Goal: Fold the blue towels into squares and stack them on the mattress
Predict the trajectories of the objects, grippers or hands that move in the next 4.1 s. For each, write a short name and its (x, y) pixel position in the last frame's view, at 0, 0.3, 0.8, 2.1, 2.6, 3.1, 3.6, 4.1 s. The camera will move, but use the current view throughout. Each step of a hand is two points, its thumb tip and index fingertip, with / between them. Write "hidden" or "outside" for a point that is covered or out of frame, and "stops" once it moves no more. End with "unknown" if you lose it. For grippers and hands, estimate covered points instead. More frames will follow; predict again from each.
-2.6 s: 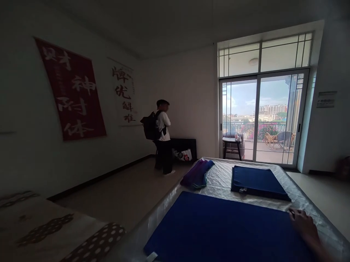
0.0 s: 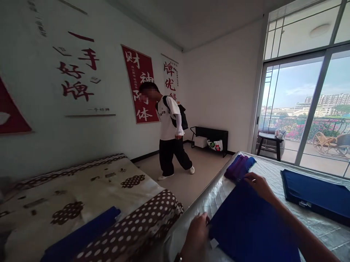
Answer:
blue towel with white tag: (249, 226) (274, 229) outside (296, 246) outside (322, 213) (300, 257) outside
left hand: (208, 226)/(211, 223) (239, 218)/(241, 212) outside (247, 237)/(244, 232) (261, 198)/(256, 191) (261, 181)/(259, 179) (254, 253)/(251, 254) (286, 226)/(285, 221)

